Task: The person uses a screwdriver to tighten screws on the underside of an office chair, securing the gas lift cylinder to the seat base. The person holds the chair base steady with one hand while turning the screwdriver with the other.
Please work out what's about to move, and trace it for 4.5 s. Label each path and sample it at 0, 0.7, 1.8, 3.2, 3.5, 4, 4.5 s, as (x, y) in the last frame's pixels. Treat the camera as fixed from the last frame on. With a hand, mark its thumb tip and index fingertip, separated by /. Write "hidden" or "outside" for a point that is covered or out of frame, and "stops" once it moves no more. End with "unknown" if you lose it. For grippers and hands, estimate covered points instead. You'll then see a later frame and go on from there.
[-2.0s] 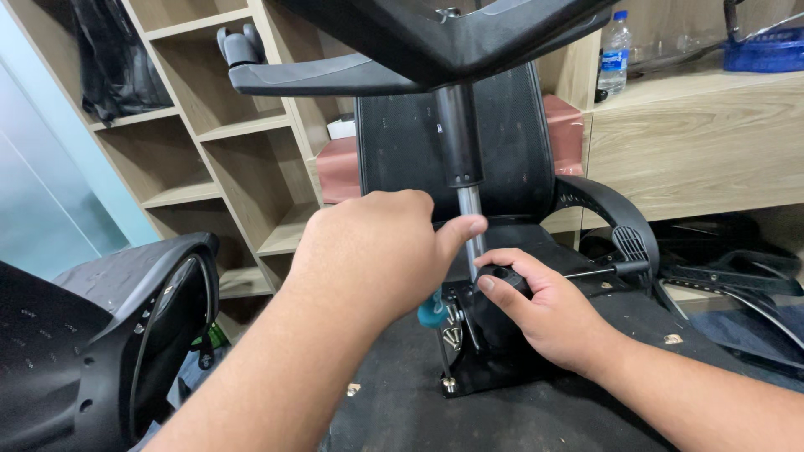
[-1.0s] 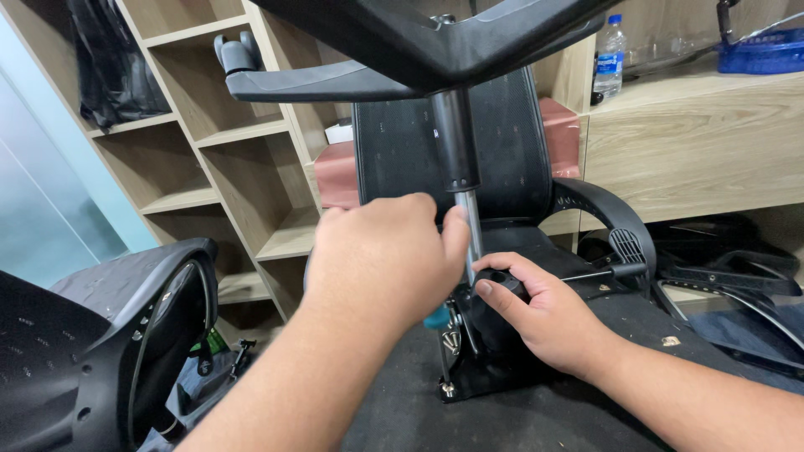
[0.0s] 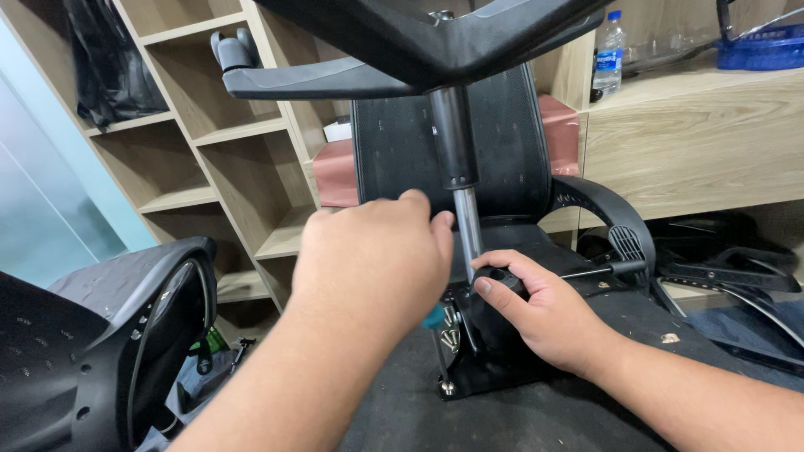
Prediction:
left hand: (448, 222)/(413, 235) (492, 219)/(467, 259) (480, 208)/(475, 242) (467, 236)/(447, 257) (470, 217)/(463, 244) (428, 249)/(437, 237) (446, 219)/(405, 240)

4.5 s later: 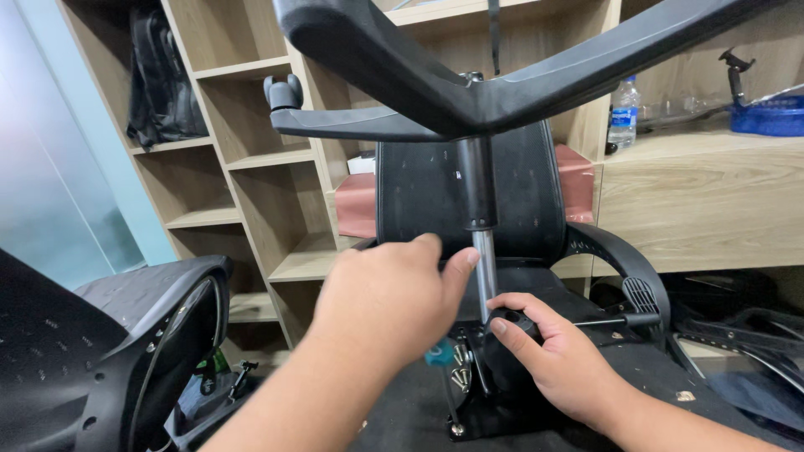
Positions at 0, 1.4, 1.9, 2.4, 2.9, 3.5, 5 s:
teal and grey screwdriver: (440, 353) (457, 350) (447, 353) (451, 353) (449, 360) (465, 368) (462, 367)
left hand: (473, 261)/(431, 277) (474, 280)/(467, 262) (486, 258)/(475, 276) (463, 282)/(470, 269) (493, 259)/(442, 275) (501, 298)/(502, 294) (494, 304)/(480, 283)

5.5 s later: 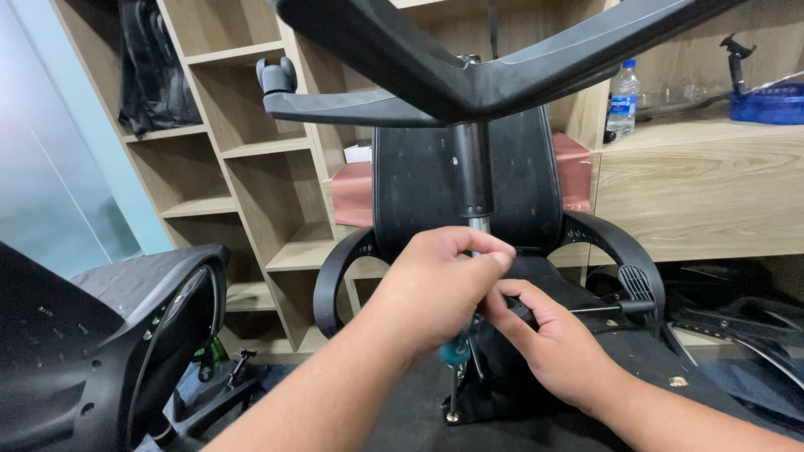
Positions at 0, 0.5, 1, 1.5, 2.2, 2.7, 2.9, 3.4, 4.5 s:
teal and grey screwdriver: (455, 350) (447, 341) (443, 343) (448, 338) (436, 335) (467, 334) (486, 321) hidden (664, 298)
left hand: (504, 254)/(506, 267) (466, 267)/(469, 261) (472, 253)/(443, 268) (459, 288)/(466, 270) (451, 254)/(420, 278) (492, 288)/(486, 244) (520, 259)/(498, 226) (691, 315)/(703, 297) (678, 336)/(657, 284)
right hand: (490, 313)/(478, 296) (491, 314)/(481, 298) (489, 317)/(481, 300) (491, 313)/(479, 297) (491, 314)/(481, 298) (492, 315)/(481, 298) (498, 322)/(480, 310) (476, 305)/(478, 309) (480, 308)/(482, 308)

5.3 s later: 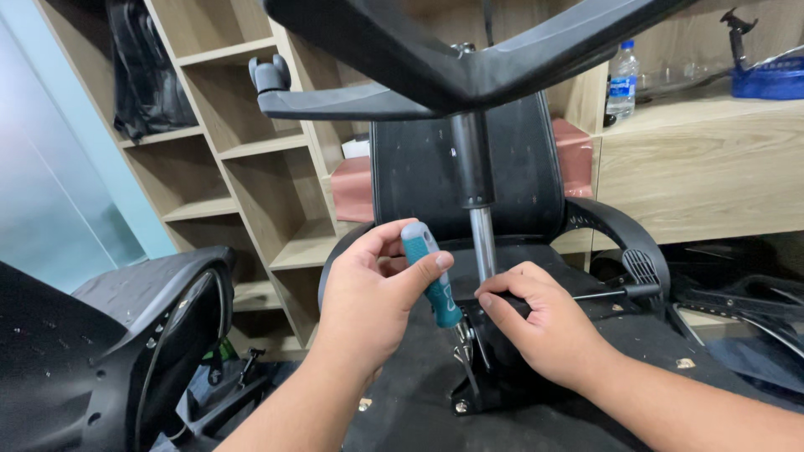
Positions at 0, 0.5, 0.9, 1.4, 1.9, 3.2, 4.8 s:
teal and grey screwdriver: (442, 301) (441, 311) (439, 316) (445, 317) (450, 321) (452, 326) (492, 310)
left hand: (446, 260)/(424, 227) (451, 266)/(426, 233) (455, 277)/(431, 242) (460, 282)/(433, 222) (460, 288)/(456, 242) (467, 251)/(433, 261) (424, 309)/(435, 321)

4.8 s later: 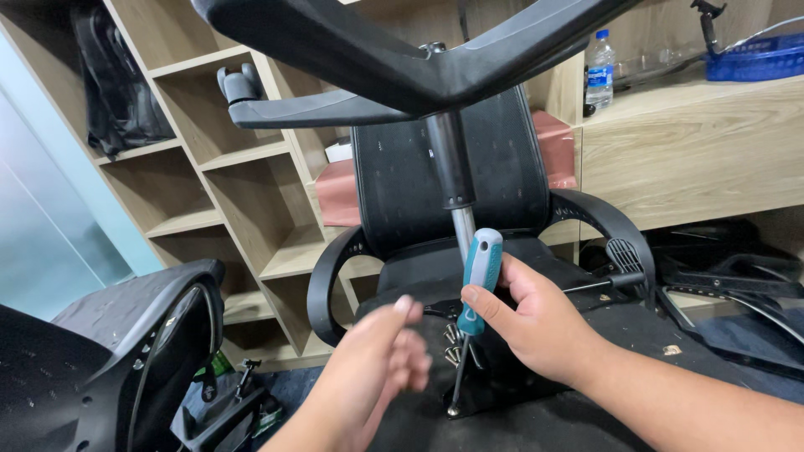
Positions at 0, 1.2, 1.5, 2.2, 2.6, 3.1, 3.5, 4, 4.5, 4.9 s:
teal and grey screwdriver: (474, 309) (472, 311) (471, 311) (445, 318) (431, 328) (428, 324) (439, 320) (438, 321) (446, 323) (444, 327)
right hand: (468, 294)/(463, 283) (468, 295)/(464, 286) (465, 295)/(461, 286) (435, 318)/(431, 259) (419, 265)/(398, 272) (399, 275)/(381, 271) (407, 271)/(411, 274) (392, 278)/(411, 276) (397, 277)/(447, 277) (397, 289)/(424, 272)

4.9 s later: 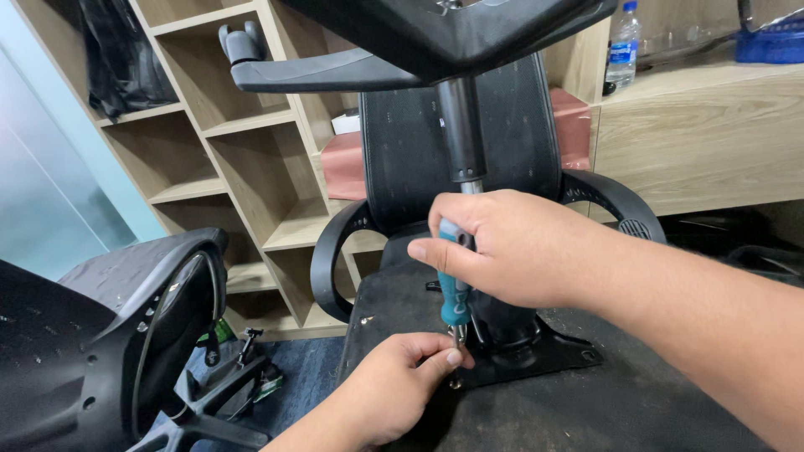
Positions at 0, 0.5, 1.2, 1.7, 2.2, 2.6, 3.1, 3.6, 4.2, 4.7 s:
teal and grey screwdriver: (455, 299) (442, 301) (445, 302) (448, 308) (486, 232) (538, 247) (550, 284) (547, 291) (547, 291) (555, 281)
left hand: (458, 356)/(466, 371) (452, 361)/(461, 371) (454, 363)/(460, 374) (453, 392)/(449, 381) (451, 384)/(443, 375) (459, 380)/(442, 361) (514, 357)/(469, 301) (475, 341)/(467, 300) (438, 338)/(448, 298) (441, 330)/(437, 321)
right hand: (412, 255)/(439, 241) (419, 269)/(407, 257) (407, 252)/(418, 238) (402, 268)/(422, 247) (505, 166)/(506, 183) (588, 194)/(576, 223) (582, 243)/(576, 269) (579, 244)/(571, 270) (580, 245)/(572, 273) (588, 239)/(580, 266)

